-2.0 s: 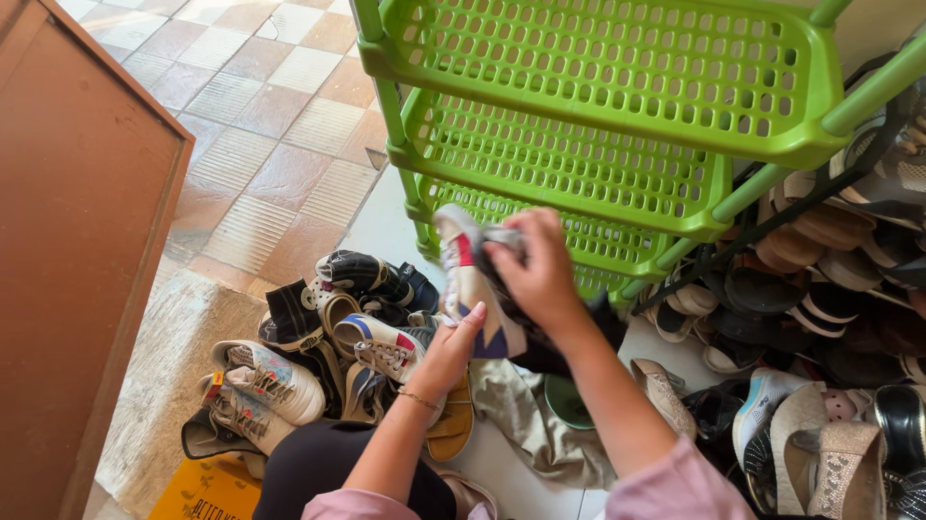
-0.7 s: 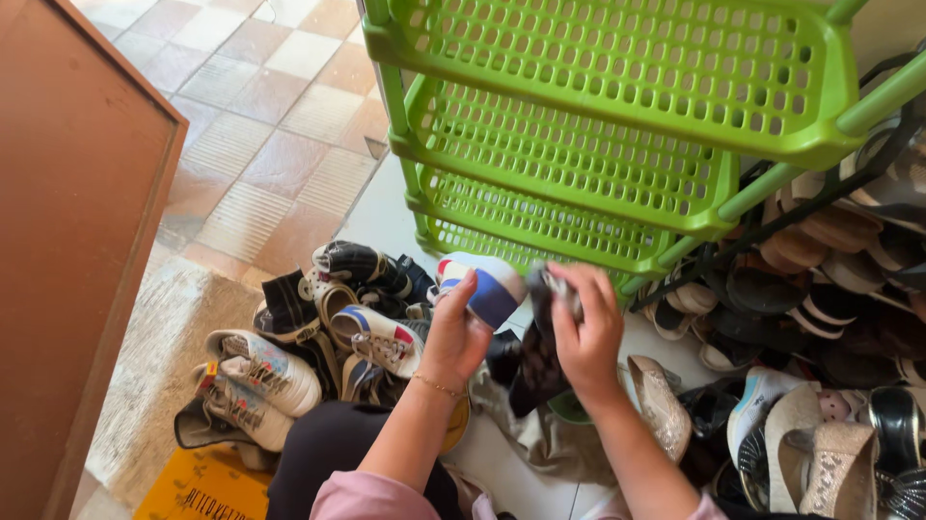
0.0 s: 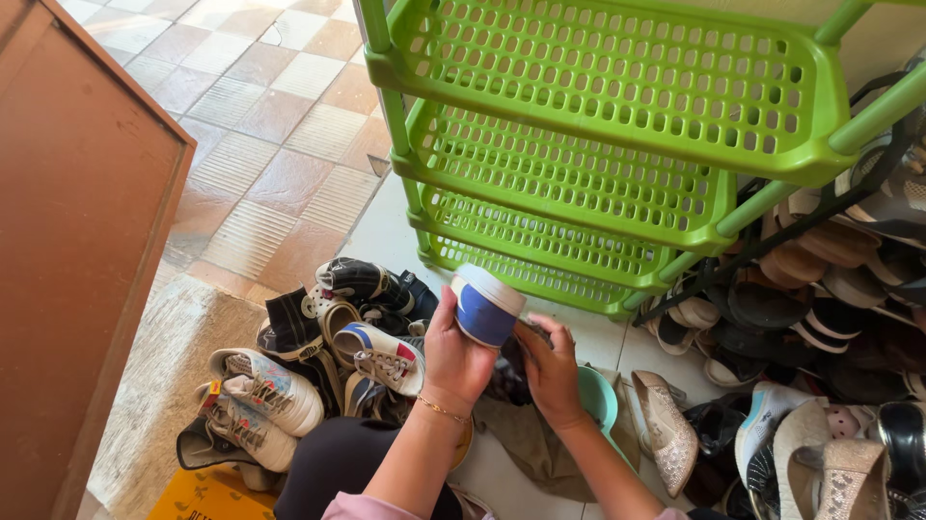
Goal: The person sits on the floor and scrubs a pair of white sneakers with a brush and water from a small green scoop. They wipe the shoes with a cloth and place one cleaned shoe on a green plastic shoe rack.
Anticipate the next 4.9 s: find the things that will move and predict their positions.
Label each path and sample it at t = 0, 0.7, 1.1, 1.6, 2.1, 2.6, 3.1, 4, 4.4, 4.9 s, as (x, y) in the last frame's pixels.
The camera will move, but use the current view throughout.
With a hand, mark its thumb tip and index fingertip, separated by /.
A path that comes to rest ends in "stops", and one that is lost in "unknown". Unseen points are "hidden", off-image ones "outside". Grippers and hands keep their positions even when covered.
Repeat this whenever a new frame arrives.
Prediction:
white sneaker with blue heel and red stripe: (486, 305) (511, 307) (521, 312) (485, 324) (470, 277) (460, 257) (459, 242) (441, 222) stops
white sneaker with blue heel and red stripe: (382, 358) (382, 358) (382, 358) (382, 358) (382, 358) (382, 358) (382, 358) (382, 358) (389, 340) (470, 345)
dark plaid cloth: (509, 373) (478, 378) stops
left hand: (443, 288)/(475, 270) (472, 304)/(488, 289) (473, 301)/(481, 296) (465, 320)/(441, 309) (321, 272)/(314, 252) (316, 297)/(318, 269) (314, 321)/(306, 295) (324, 282)/(312, 254) (359, 288)/(347, 271) (450, 296)/(450, 291)
right hand: (531, 341)/(521, 319) (490, 340)/(511, 300) (545, 313)/(526, 292) (490, 361)/(498, 338) (480, 304)/(489, 297) (475, 265)/(479, 263) (467, 247)/(473, 241) (405, 327)/(412, 314) (406, 350)/(407, 328) (505, 341)/(506, 335)

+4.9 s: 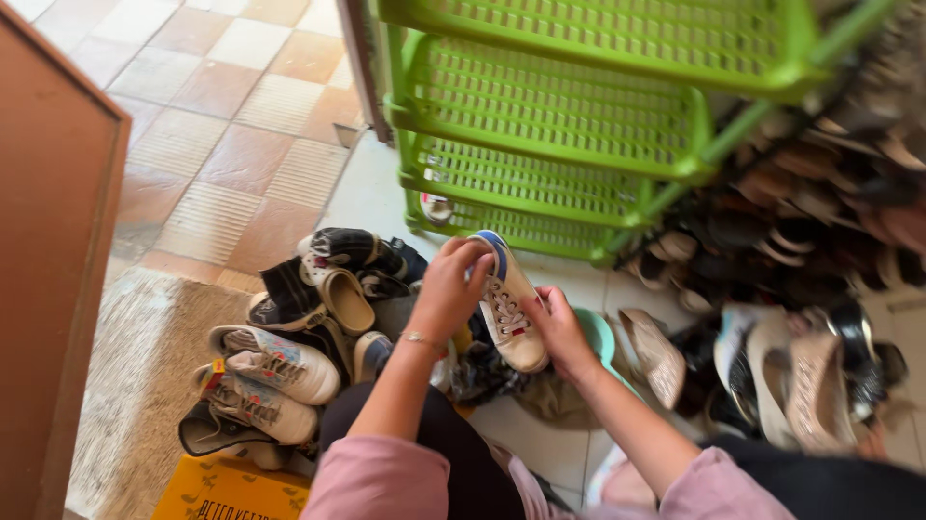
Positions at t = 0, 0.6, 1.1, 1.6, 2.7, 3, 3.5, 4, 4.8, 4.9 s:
white sneaker with blue heel and red stripe: (506, 303) (577, 316) (598, 320) (618, 343) (625, 356) (639, 363) (638, 354) (636, 332) (532, 308) (531, 301)
small dark scrubbing brush: (588, 342) (588, 342) (588, 342) (588, 342) (588, 342) (588, 342) (588, 342) (588, 342) (588, 342) (570, 325)
left hand: (488, 257)/(484, 253) (562, 298)/(546, 295) (580, 343)/(551, 300) (538, 292)/(541, 301) (606, 353)/(598, 312) (599, 333)/(603, 319) (605, 313)/(585, 302) (616, 318)/(609, 311) (508, 284)/(507, 281) (505, 286)/(506, 286)
right hand: (528, 302)/(526, 297) (586, 322)/(596, 307) (623, 318)/(613, 318) (642, 340)/(630, 337) (649, 353)/(634, 353) (640, 359)/(627, 357) (641, 357)/(638, 354) (628, 357)/(640, 342) (566, 338)/(571, 331) (552, 345)/(561, 332)

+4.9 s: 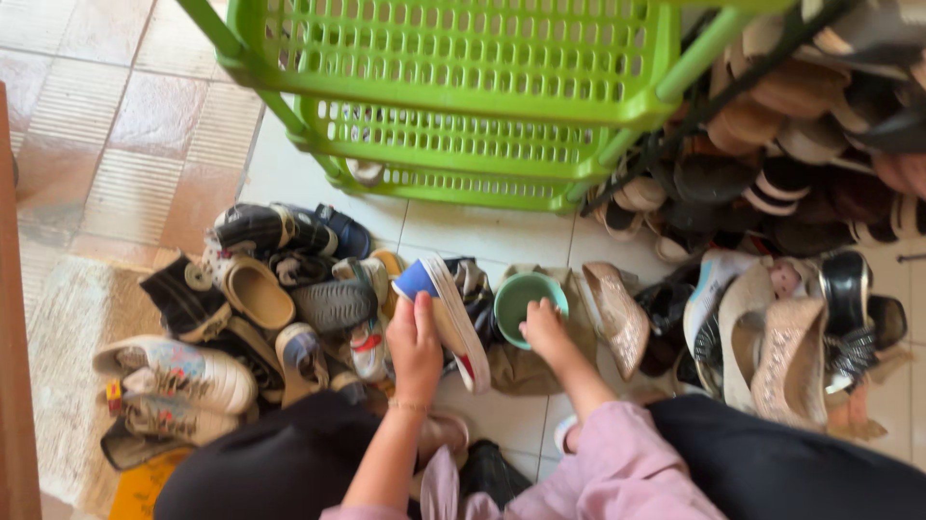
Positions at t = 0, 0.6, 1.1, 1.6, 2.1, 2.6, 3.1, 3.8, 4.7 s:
white sneaker with blue heel and red stripe: (447, 321) (448, 339) (459, 360) (469, 364) (498, 361) (513, 363) (527, 372) (517, 372) (536, 391)
small dark scrubbing brush: (522, 322) (521, 321) (547, 301) (537, 313) (525, 356) (536, 367) (541, 313) (542, 381) (551, 300)
left hand: (424, 297)/(431, 294) (427, 304)/(439, 300) (447, 312)/(454, 310) (451, 315)/(462, 314) (485, 299)/(490, 306) (504, 297)/(511, 316) (514, 306)/(521, 322) (500, 306)/(510, 326) (520, 322)/(530, 337)
right hand: (522, 327)/(532, 312) (532, 324)/(531, 312) (555, 321)/(563, 287) (542, 328)/(549, 302) (526, 382)/(534, 329) (536, 382)/(544, 337) (541, 325)/(551, 289) (540, 400)/(548, 355) (554, 311)/(560, 281)

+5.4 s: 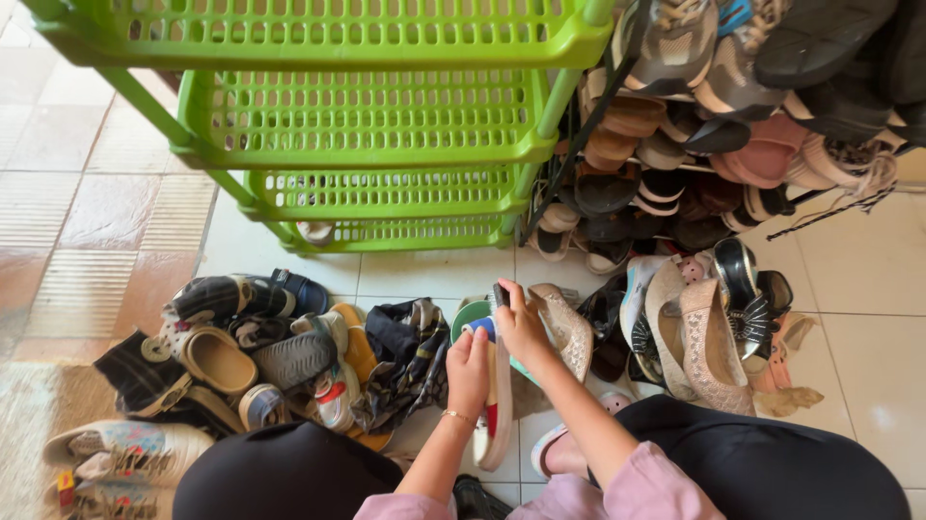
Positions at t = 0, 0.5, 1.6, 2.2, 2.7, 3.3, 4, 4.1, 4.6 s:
small dark scrubbing brush: (499, 299) (507, 304) (500, 328) (501, 331) (497, 309) (497, 309) (497, 305) (497, 299) (502, 319)
right hand: (502, 303)/(501, 275) (514, 312)/(508, 289) (502, 344)/(505, 306) (503, 347)/(508, 313) (506, 306)/(499, 293) (498, 318)/(498, 292) (499, 317)/(503, 286) (504, 306)/(502, 279) (500, 329)/(501, 298)

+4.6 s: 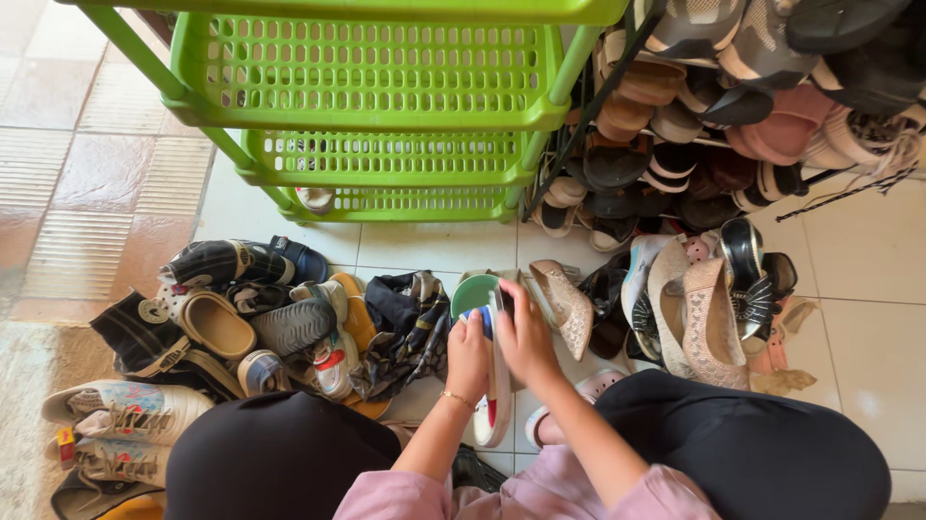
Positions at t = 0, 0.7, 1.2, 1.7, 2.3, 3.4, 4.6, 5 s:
white sneaker with blue heel and red stripe: (492, 377) (493, 374) (484, 342) (504, 332) (474, 321) (479, 323) (474, 336) (482, 324)
small dark scrubbing brush: (502, 302) (501, 312) (519, 305) (538, 301) (501, 305) (491, 317) (496, 334) (492, 326)
left hand: (473, 312)/(490, 319) (474, 307)/(490, 315) (484, 312)/(494, 320) (519, 338)/(515, 332) (465, 306)/(483, 325) (463, 301)/(478, 326) (457, 303)/(473, 313) (464, 303)/(482, 317)
right hand: (501, 312)/(502, 281) (503, 329)/(507, 294) (518, 316)/(518, 288) (542, 290)/(524, 281) (503, 321)/(508, 284) (491, 333)/(495, 295) (487, 363)/(486, 325) (482, 359)/(478, 319)

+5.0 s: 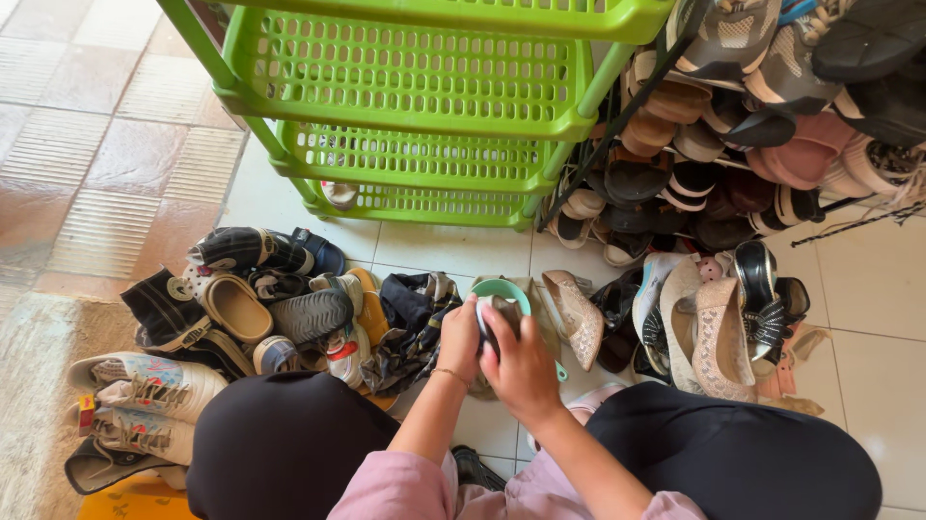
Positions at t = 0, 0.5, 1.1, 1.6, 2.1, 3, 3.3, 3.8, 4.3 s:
white sneaker with blue heel and red stripe: (489, 321) (474, 325) (478, 311) (490, 305) (478, 299) (433, 320) (443, 322) (453, 299) (477, 297)
small dark scrubbing brush: (501, 321) (506, 304) (516, 307) (520, 296) (508, 290) (490, 310) (496, 312) (511, 309) (511, 304)
left hand: (473, 298)/(489, 314) (469, 302)/(482, 320) (485, 306)/(485, 331) (499, 322)/(489, 345) (473, 310)/(481, 323) (411, 322)/(426, 330) (413, 319)/(432, 318) (465, 312)/(456, 321) (492, 317)/(488, 335)
right hand: (489, 352)/(489, 312) (505, 317)/(512, 286) (514, 315)/(516, 292) (517, 300)/(512, 280) (492, 308)/(505, 270) (494, 321)/(502, 308) (503, 332)/(508, 299) (515, 316)/(512, 291) (509, 312)/(516, 296)

